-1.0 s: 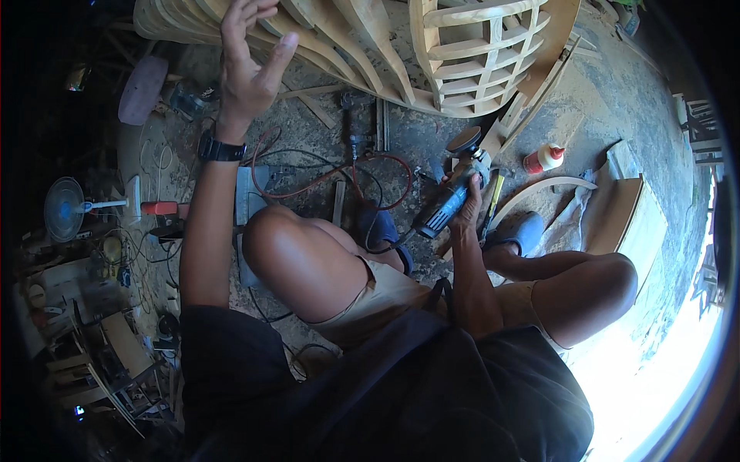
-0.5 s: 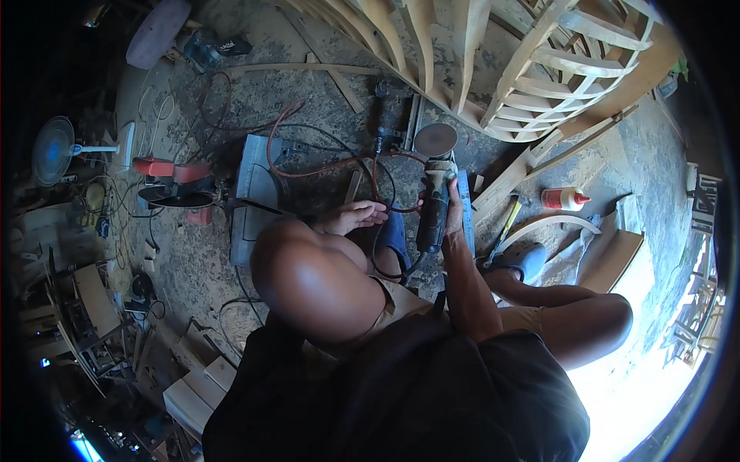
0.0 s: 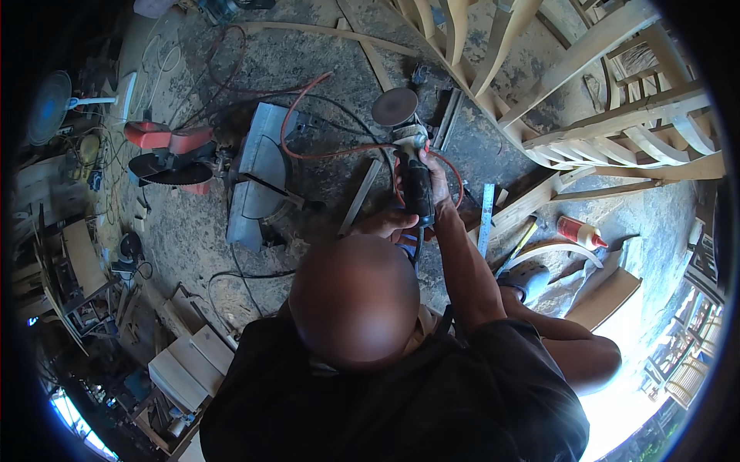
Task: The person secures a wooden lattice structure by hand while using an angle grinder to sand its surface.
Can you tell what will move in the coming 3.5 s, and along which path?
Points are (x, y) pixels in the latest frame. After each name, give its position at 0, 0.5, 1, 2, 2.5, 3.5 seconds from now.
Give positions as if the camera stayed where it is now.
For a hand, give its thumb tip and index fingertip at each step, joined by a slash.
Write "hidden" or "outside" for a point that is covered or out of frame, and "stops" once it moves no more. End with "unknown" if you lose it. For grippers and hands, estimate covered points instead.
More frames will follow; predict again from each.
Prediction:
angle grinder with sanding disc: (410, 162) (463, 203) (462, 180) (460, 147) (470, 154) (470, 154)
pneumatic nail gun with red hose: (429, 104) (421, 110) (412, 98) (364, 59) stops
left hand: (397, 237)/(408, 237) (410, 144)/(395, 128) (390, 125)/(378, 126) (350, 180)/(336, 165) (342, 199)/(316, 180) (350, 251)/(334, 231)
right hand: (424, 150)/(398, 157) (476, 207)/(445, 196) (476, 186)/(444, 177) (443, 161)/(451, 161) (444, 190)/(455, 182) (468, 240)/(471, 241)

